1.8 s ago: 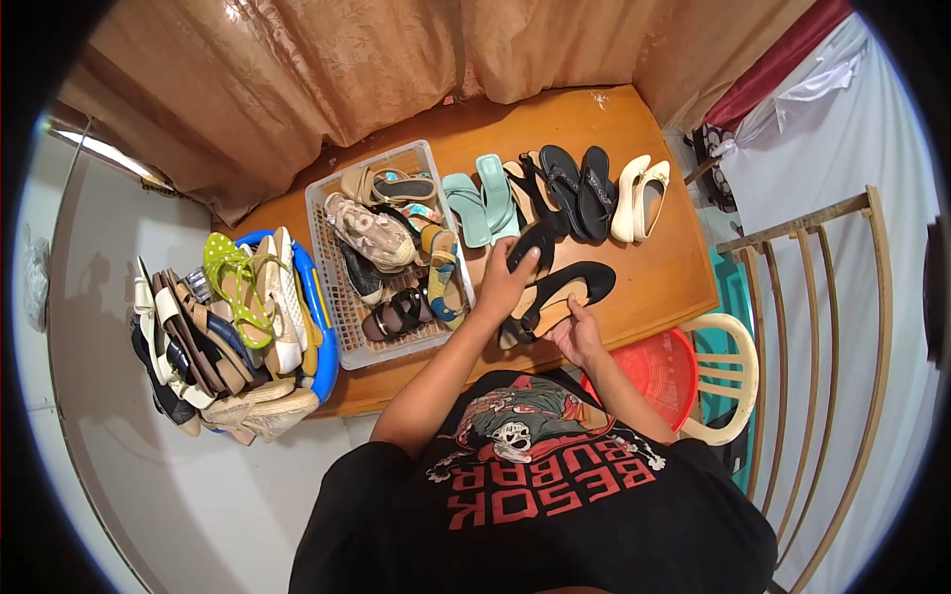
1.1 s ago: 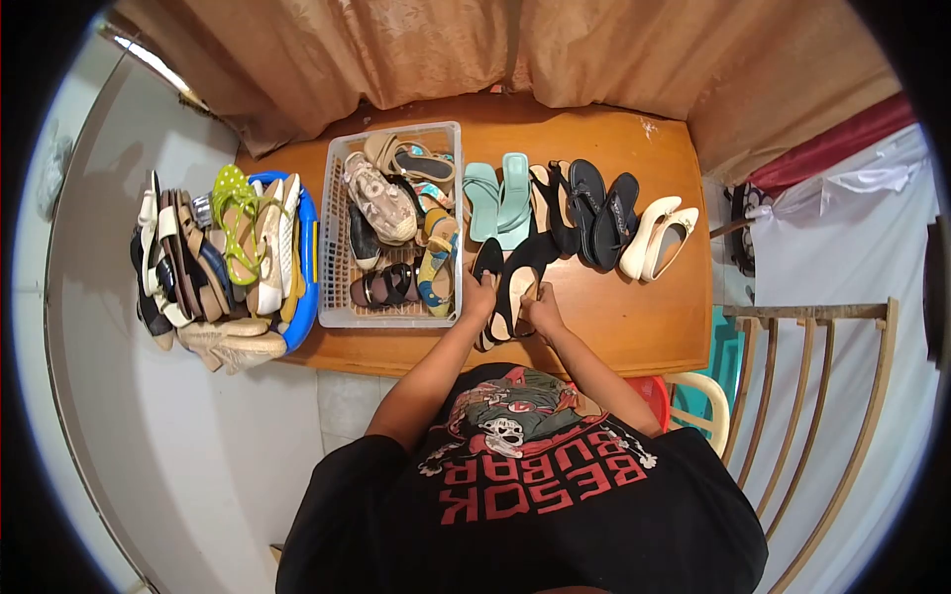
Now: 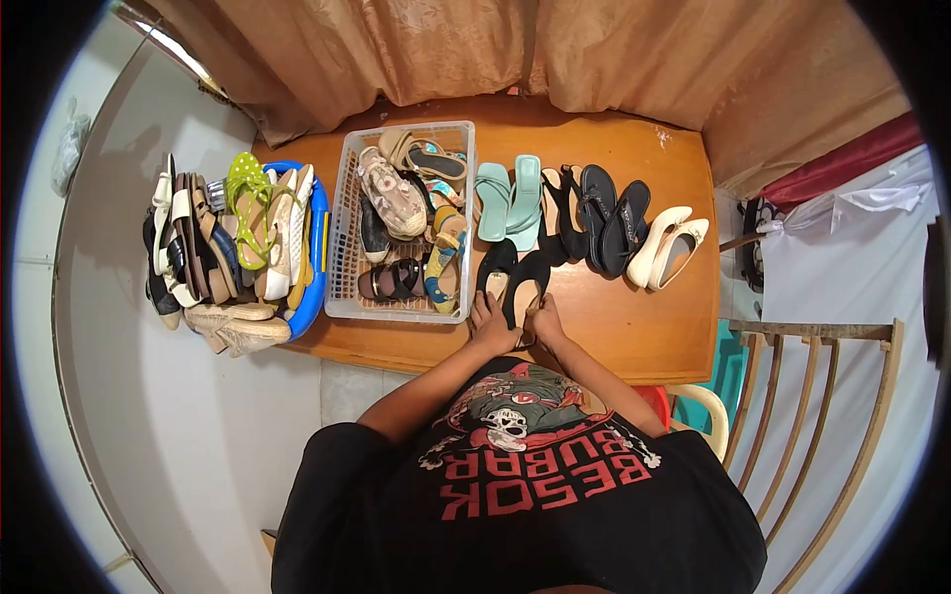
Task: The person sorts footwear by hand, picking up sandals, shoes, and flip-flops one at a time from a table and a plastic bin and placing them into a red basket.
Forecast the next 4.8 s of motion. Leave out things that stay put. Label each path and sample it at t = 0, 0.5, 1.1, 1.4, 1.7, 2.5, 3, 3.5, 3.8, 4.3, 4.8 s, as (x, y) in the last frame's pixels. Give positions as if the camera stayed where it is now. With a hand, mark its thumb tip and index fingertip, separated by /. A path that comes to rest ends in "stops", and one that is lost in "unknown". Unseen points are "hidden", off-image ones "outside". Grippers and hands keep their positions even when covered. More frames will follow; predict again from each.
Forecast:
beige floral mesh mule: (392, 193) (392, 193) (392, 193) (390, 192) (390, 196) (381, 226) (393, 227) (402, 194) (472, 223) (560, 286) (549, 296)
beige floral mesh mule: hidden hidden hidden hidden hidden (408, 263) (425, 285) (479, 258) (535, 285) (621, 327) (576, 312)
left hand: (519, 329)/(485, 291) (505, 340)/(496, 308) (372, 260)/(383, 254) (387, 220)/(381, 218) (381, 220)/(387, 219) (371, 238)/(382, 231) (351, 245)/(370, 228) (407, 250)/(401, 216) (476, 283)/(464, 246) (548, 304)/(549, 290) (538, 323)/(530, 307)
right hand: (526, 309)/(528, 298) (517, 304)/(529, 290) (461, 270)/(463, 257) (396, 239)/(412, 201) (379, 239)/(396, 228) (396, 285)/(400, 247) (424, 317)/(430, 274) (510, 285)/(512, 262) (565, 293)/(552, 279) (653, 304)/(638, 299) (593, 290)/(587, 290)

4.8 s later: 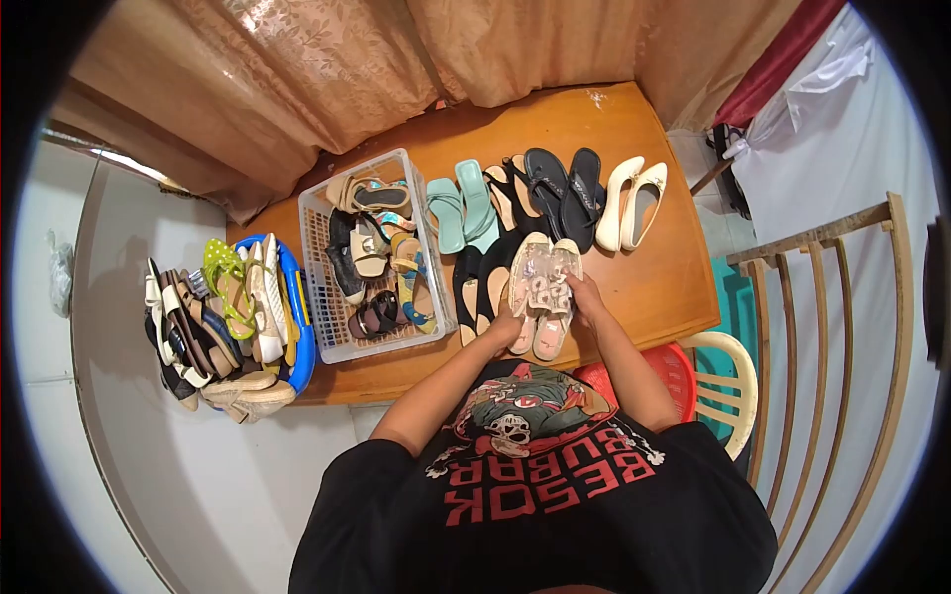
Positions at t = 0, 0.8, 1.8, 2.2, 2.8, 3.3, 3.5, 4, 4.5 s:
beige floral mesh mule: (528, 288) (521, 291) (453, 278) stops
beige floral mesh mule: (557, 296) (558, 283) (557, 270) stops
beige strappy heeled sandal: (367, 195) (367, 195) (367, 195) (365, 189) (329, 234) (364, 222) (357, 238) (319, 279) (331, 254)
colorful patterned wedge sandal: (392, 223) (392, 223) (385, 224) (389, 230) (367, 223) (370, 258) (366, 274) (327, 288) (328, 266)
colorful patterned wedge sandal: hidden hidden hidden hidden (371, 202) (393, 219) (392, 219) (396, 219) (398, 214)
left hand: (522, 317)/(512, 304) (532, 329)/(513, 299) (386, 242)/(367, 232) (387, 225)/(370, 236) (366, 249)/(380, 243) (355, 264)/(356, 263) (343, 291)/(346, 287) (308, 316)/(331, 294) (306, 292)/(340, 274)
right hand: (564, 269)/(561, 271) (560, 272)/(576, 260) (374, 230)/(369, 196) (374, 228)/(382, 192) (339, 265)/(329, 259) (399, 223)/(397, 213) (385, 226)/(390, 211) (388, 242)/(407, 202) (374, 233)/(394, 195)

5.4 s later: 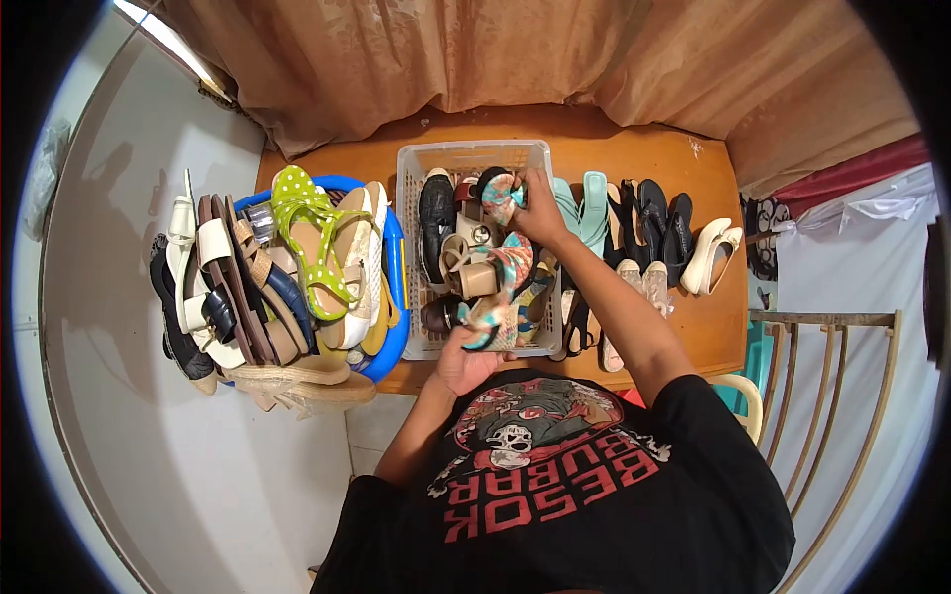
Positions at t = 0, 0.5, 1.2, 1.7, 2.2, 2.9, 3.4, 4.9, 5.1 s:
beige strappy heeled sandal: (467, 270) (465, 258) (448, 273) (451, 283) (467, 271) (467, 271) (467, 271) (472, 287) (477, 293)
colorful patterned wedge sandal: (499, 293) (455, 276) (488, 274) (509, 277) (549, 264) (601, 200) (594, 205) (572, 210) (572, 210)
colorful patterned wedge sandal: (501, 200) (529, 244) (589, 229) (594, 282) (588, 308) (618, 213) (607, 210) (615, 213) (615, 213)
left hand: (475, 320)/(508, 305) (464, 307)/(518, 300) (460, 308)/(495, 285) (483, 305)/(498, 283) (560, 309)/(533, 273) (617, 229)/(590, 213) (608, 249)/(567, 212) (454, 320)/(439, 308) (461, 322)/(434, 293)
right hand: (515, 203)/(520, 179) (580, 169)/(610, 151) (602, 220)/(631, 207) (629, 294)/(634, 278) (610, 347)/(607, 310) (613, 250)/(633, 229) (596, 250)/(626, 227) (515, 275)/(501, 263) (527, 287)/(509, 271)

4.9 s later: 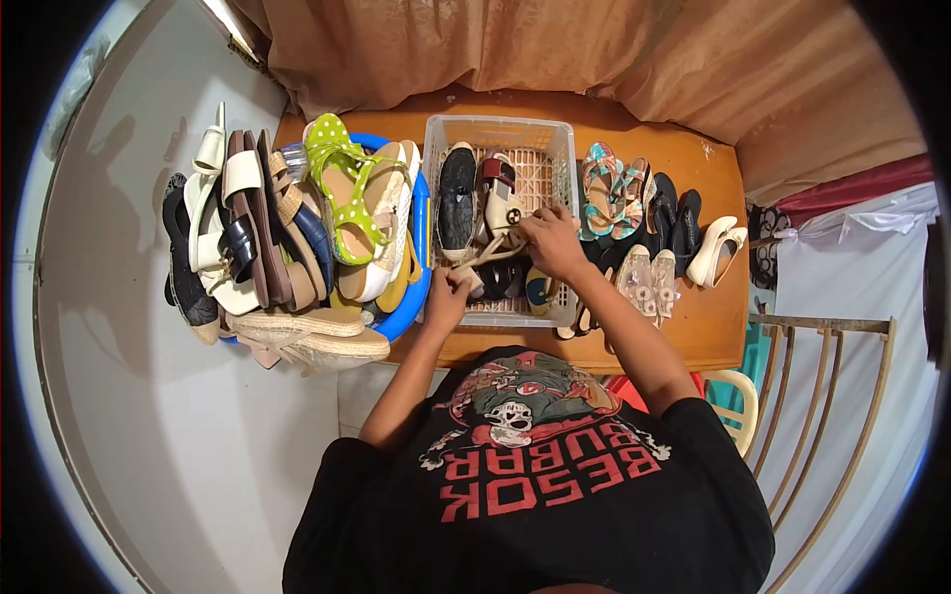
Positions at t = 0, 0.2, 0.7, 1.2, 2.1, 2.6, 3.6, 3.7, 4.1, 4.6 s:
black espadrille with cream toe: (458, 200) (458, 200) (458, 200) (458, 200) (455, 195) (457, 192) (504, 207) (502, 203) (521, 166) (524, 213)
black espadrille with cream toe: hidden hidden hidden hidden hidden (468, 213) (487, 239) (484, 243) (493, 263) (516, 270)
left hand: (470, 287)/(456, 274) (478, 289)/(453, 258) (479, 291)/(456, 265) (479, 295)/(462, 264) (463, 254)/(451, 241) (458, 240)/(441, 232) (476, 272)/(467, 246) (470, 277)/(462, 249) (463, 293)/(459, 270) (449, 249)/(486, 249)
right hand: (537, 244)/(524, 230) (549, 254)/(533, 236) (562, 256)/(569, 229) (531, 261)/(530, 238) (466, 225)/(465, 185) (472, 210)/(476, 173) (509, 180)/(534, 185) (511, 182)/(519, 190) (531, 168)/(539, 164) (530, 204)/(532, 174)

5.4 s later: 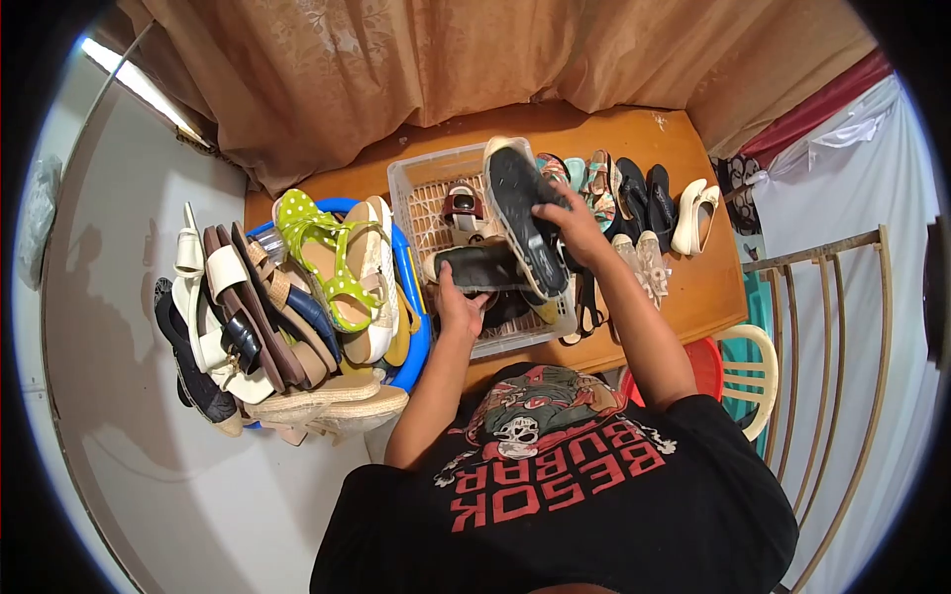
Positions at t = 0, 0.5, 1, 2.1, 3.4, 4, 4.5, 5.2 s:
black espadrille with cream toe: (526, 217) (517, 268) (499, 260) (652, 295) (677, 295) stops
black espadrille with cream toe: (478, 269) (468, 261) (470, 243) (671, 273) (696, 293) stops
left hand: (447, 262)/(458, 259) (450, 258)/(454, 255) (504, 271)/(487, 258) (641, 327)/(636, 280) (629, 366)/(627, 352) (633, 361)/(639, 343) (639, 376)/(649, 368) (662, 366)/(663, 351)
right hand: (539, 210)/(541, 189) (520, 264)/(527, 242) (513, 247)/(521, 243) (668, 325)/(679, 297) (669, 344)/(669, 340) (629, 357)/(627, 354) (608, 436)/(608, 435) (652, 392)/(652, 388)

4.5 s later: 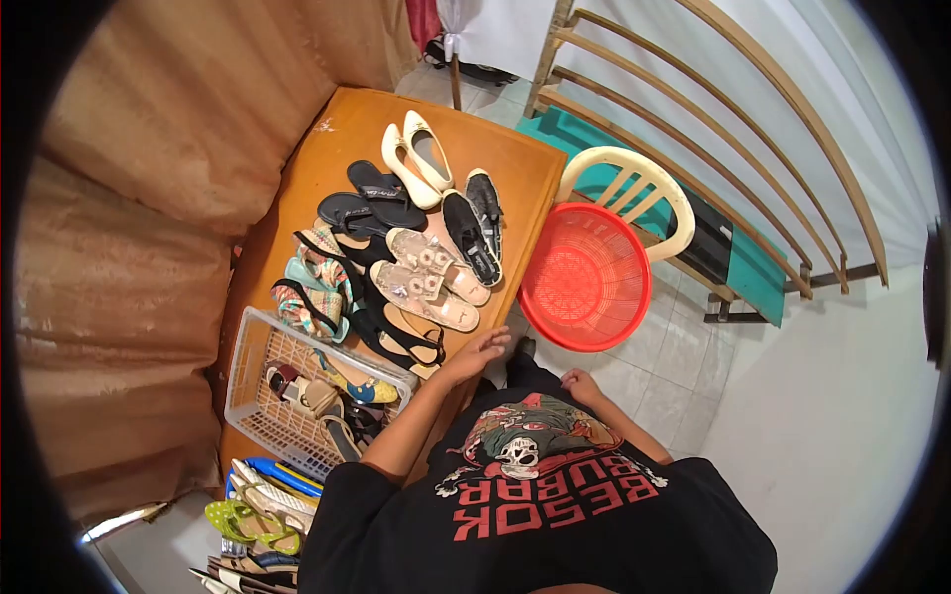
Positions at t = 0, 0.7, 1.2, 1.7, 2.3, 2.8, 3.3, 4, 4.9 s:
black espadrille with cream toe: (470, 238) (470, 238) (470, 238) (475, 234) (493, 237) (569, 255) (565, 308) (566, 278) (558, 276)
black espadrille with cream toe: (486, 212) (486, 212) (487, 211) (493, 215) (522, 250) (606, 292) (604, 324) (588, 308) (584, 287)
left hand: (501, 351)/(507, 329) (512, 318)/(504, 302) (493, 278)/(503, 286) (500, 274)/(514, 280) (510, 266)/(514, 274) (583, 285)/(583, 292) (567, 307)/(570, 321) (566, 294)/(566, 303) (565, 305)/(561, 295)
right hand: (561, 383)/(561, 380) (547, 324)/(543, 321) (495, 232)/(503, 225) (506, 231)/(512, 233) (534, 271)/(540, 249) (620, 302)/(621, 296) (615, 325)/(610, 327) (601, 318)/(600, 309) (590, 325)/(593, 326)

